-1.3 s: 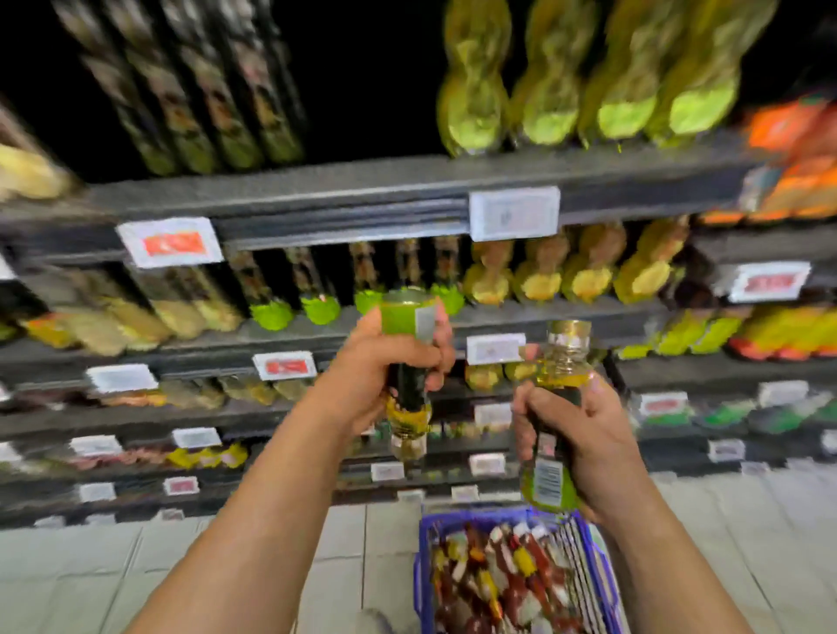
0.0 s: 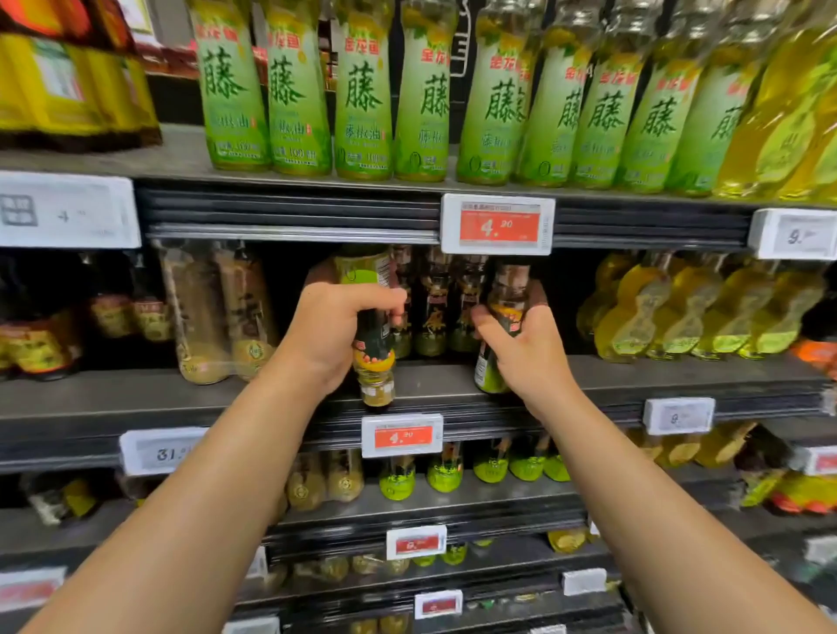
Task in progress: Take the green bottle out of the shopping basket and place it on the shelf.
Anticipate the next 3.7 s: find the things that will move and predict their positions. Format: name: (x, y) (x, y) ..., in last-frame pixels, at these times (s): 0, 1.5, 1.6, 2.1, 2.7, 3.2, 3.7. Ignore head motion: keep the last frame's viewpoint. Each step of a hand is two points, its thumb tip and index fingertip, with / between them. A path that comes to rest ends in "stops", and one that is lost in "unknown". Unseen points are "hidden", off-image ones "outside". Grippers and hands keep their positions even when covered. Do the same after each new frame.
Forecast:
small green bottle with dark label: (501, 329) (478, 316) (478, 316) (476, 309) (442, 310) (455, 315) (546, 316)
small green bottle with dark label: (370, 327) (607, 305) (592, 305) (536, 303) (522, 301) (507, 296) (507, 296)
left hand: (402, 297)/(403, 308) (558, 307)/(555, 320) (572, 323)/(566, 338) (516, 345)/(446, 324) (464, 346)/(423, 350) (476, 350)/(435, 326) (560, 355)/(533, 328)
right hand: (474, 306)/(493, 285) (601, 282)/(612, 296) (587, 268)/(591, 284) (522, 277)/(534, 271) (501, 342)/(518, 297) (509, 334)/(528, 305) (528, 370)/(543, 319)

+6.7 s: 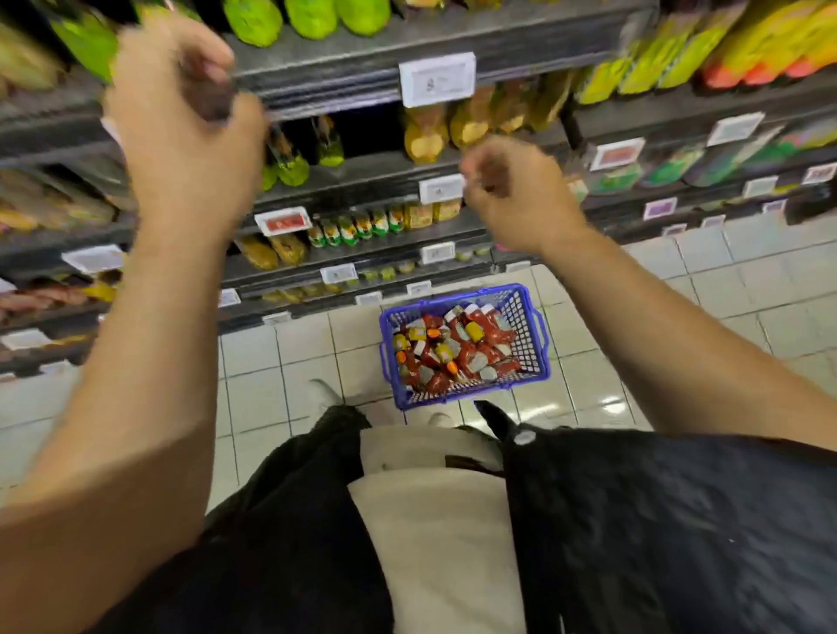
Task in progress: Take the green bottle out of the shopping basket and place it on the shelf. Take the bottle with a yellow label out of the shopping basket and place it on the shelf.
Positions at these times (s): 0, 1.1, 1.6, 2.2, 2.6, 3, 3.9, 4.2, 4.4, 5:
yellow-label sesame oil bottle: (402, 348) (402, 348) (402, 348) (401, 342) (407, 349) (430, 320) outside hidden hidden hidden
yellow-label sesame oil bottle: (472, 328) (472, 328) (472, 328) (460, 326) (466, 326) (475, 295) outside hidden hidden hidden
left hand: (235, 101)/(224, 60) (427, 387)/(410, 382) (416, 349)/(414, 361) (404, 349)/(405, 362) (404, 358)/(400, 366) (409, 322)/(402, 317) unknown
right hand: (476, 184)/(471, 183) (482, 374)/(485, 370) (466, 339)/(473, 317) (460, 333)/(468, 317) (463, 337)/(468, 330) (458, 292)/(461, 299) outside unknown

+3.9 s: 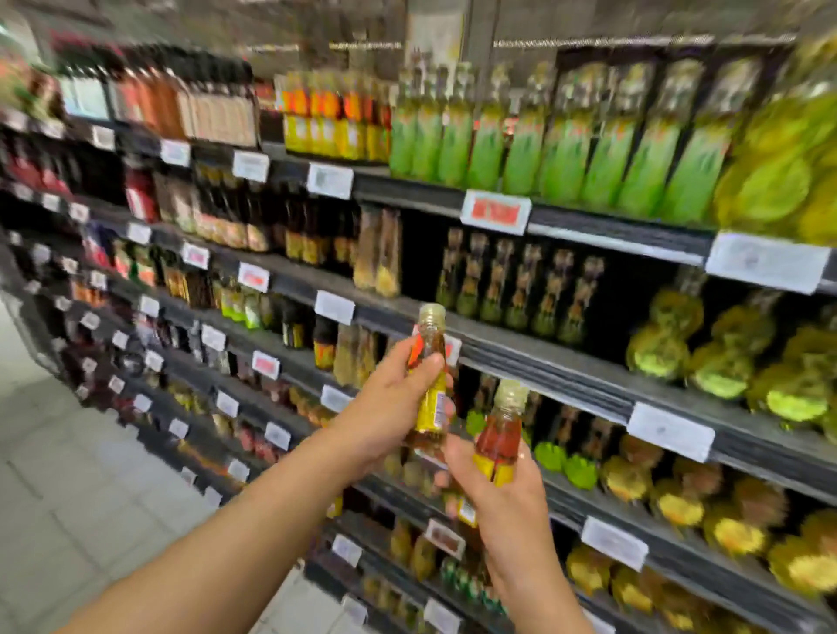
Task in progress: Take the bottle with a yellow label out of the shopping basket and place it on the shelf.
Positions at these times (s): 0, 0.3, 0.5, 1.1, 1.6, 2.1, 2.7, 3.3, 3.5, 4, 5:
yellow-label sesame oil bottle: (426, 379) (293, 221) (253, 147) (249, 125) (251, 109) (270, 116) (267, 117) (272, 118) (276, 118) (273, 118) (279, 119)
yellow-label sesame oil bottle: (493, 454) (404, 353) (361, 302) (298, 153) (292, 113) (291, 117) (334, 122) (276, 98) stops
left hand: (439, 357)/(443, 359) (312, 204)/(298, 197) (262, 128)/(262, 116) (261, 113)/(258, 98) (253, 103)/(255, 90) (265, 109)/(274, 84) (264, 115)/(281, 99) (273, 152)/(279, 111) (272, 149)/(284, 111) (274, 148)/(277, 126) (281, 151)/(276, 130)
right hand: (439, 446)/(462, 436) (350, 348)/(381, 336) (307, 304)/(343, 290) (268, 152)/(293, 152) (277, 114)/(287, 105) (268, 121)/(298, 109) (313, 129)/(344, 126) (247, 94)/(268, 81) (240, 75)/(260, 41) (244, 73)/(263, 72) (259, 75)/(275, 74)

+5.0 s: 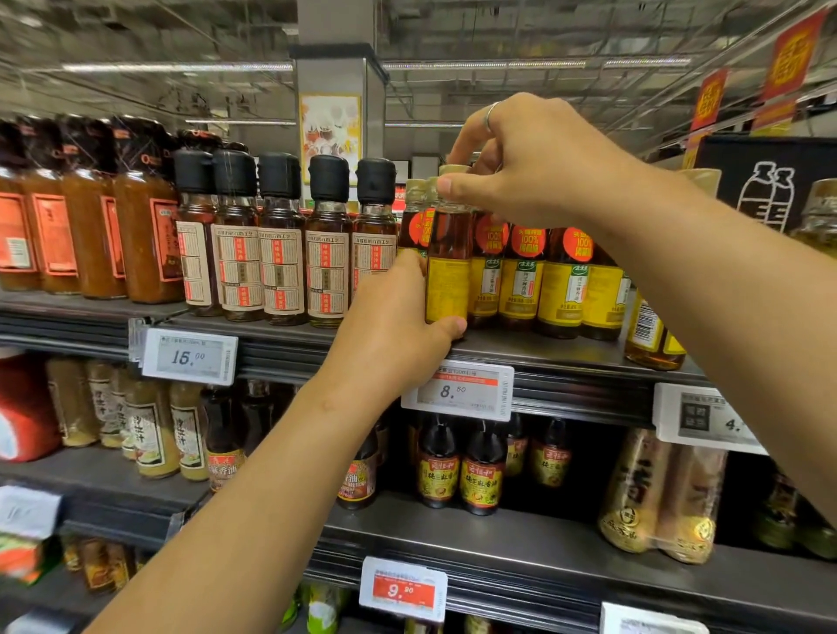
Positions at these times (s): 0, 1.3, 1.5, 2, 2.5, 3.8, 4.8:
yellow-label sesame oil bottle: (667, 294) (667, 294) (667, 294) (682, 267) (559, 248) (519, 257) (486, 254)
left hand: (467, 319)/(440, 276) (470, 315)/(422, 270) (507, 299)/(474, 252) (710, 341)/(657, 310) (572, 314)/(532, 256) (466, 311)/(423, 274) (456, 311)/(420, 278)
right hand: (435, 175)/(452, 171) (458, 155)/(472, 106) (607, 66)/(614, 51) (630, 197)/(662, 176) (543, 174)/(531, 158) (496, 265)/(539, 162) (456, 318)/(501, 264)

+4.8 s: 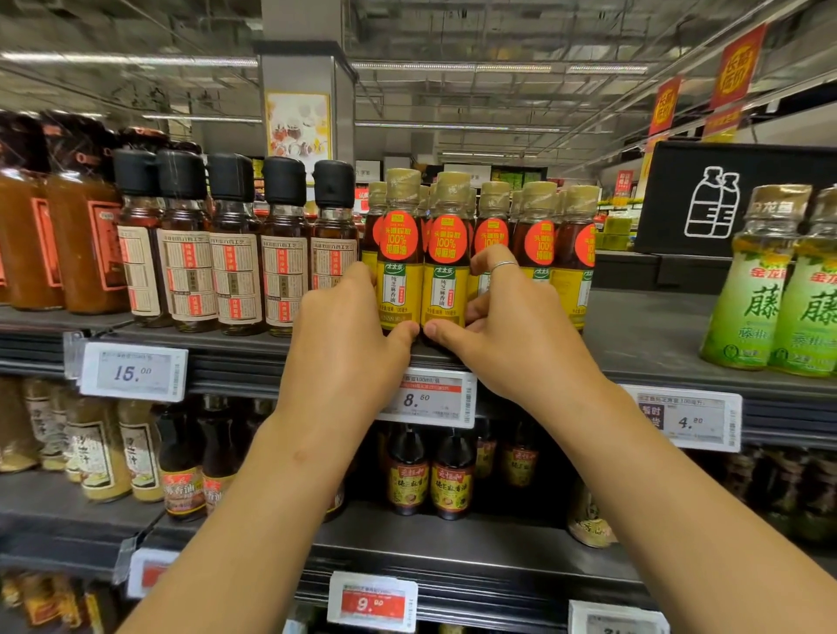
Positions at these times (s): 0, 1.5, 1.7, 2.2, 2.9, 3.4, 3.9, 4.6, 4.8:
left hand: (420, 317)/(382, 283) outside outside outside outside outside outside outside outside
right hand: (420, 323)/(465, 268) outside outside outside outside outside outside outside outside

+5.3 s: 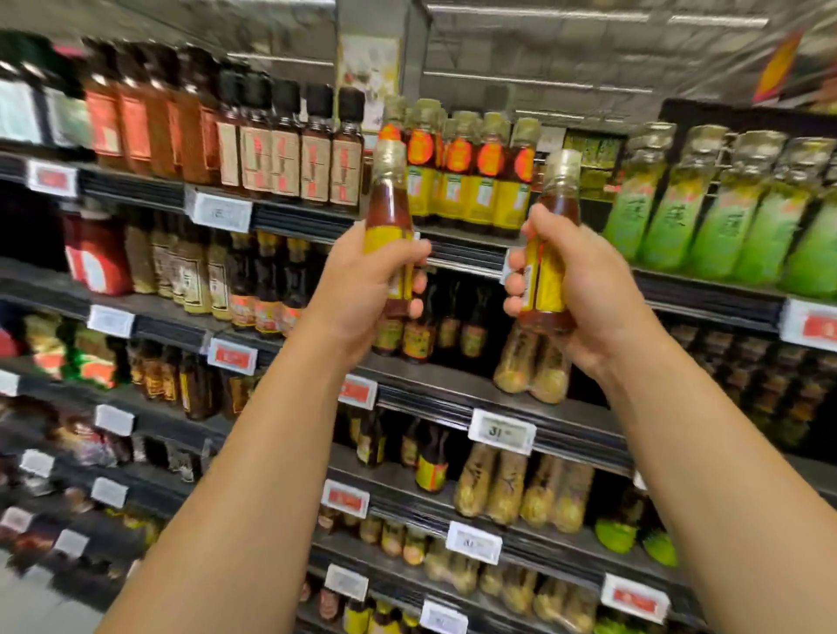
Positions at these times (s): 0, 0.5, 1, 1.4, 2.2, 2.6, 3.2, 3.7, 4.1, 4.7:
yellow-label sesame oil bottle: (388, 230) (475, 121) (485, 152) (487, 170) (480, 175) (483, 178) (479, 171) (480, 171) (474, 173) (456, 169)
yellow-label sesame oil bottle: (551, 242) (548, 158) (537, 171) (557, 182) (543, 183) stops
left hand: (428, 248)/(412, 238) (501, 126)/(496, 141) (499, 166)/(503, 156) (506, 188)/(506, 162) (498, 208)/(494, 178) (493, 216)/(473, 183) (489, 214)/(472, 202) (483, 213)/(467, 186) (412, 144)/(380, 112) (409, 172)/(385, 128)
right hand: (526, 210)/(523, 224) (537, 144)/(518, 149) (520, 168)/(517, 159) (536, 182)/(562, 166) (472, 110)/(457, 99) (466, 113)/(471, 104) (475, 122)/(468, 105) (457, 120)/(482, 99) (461, 129)/(480, 100) (450, 119)/(472, 95)

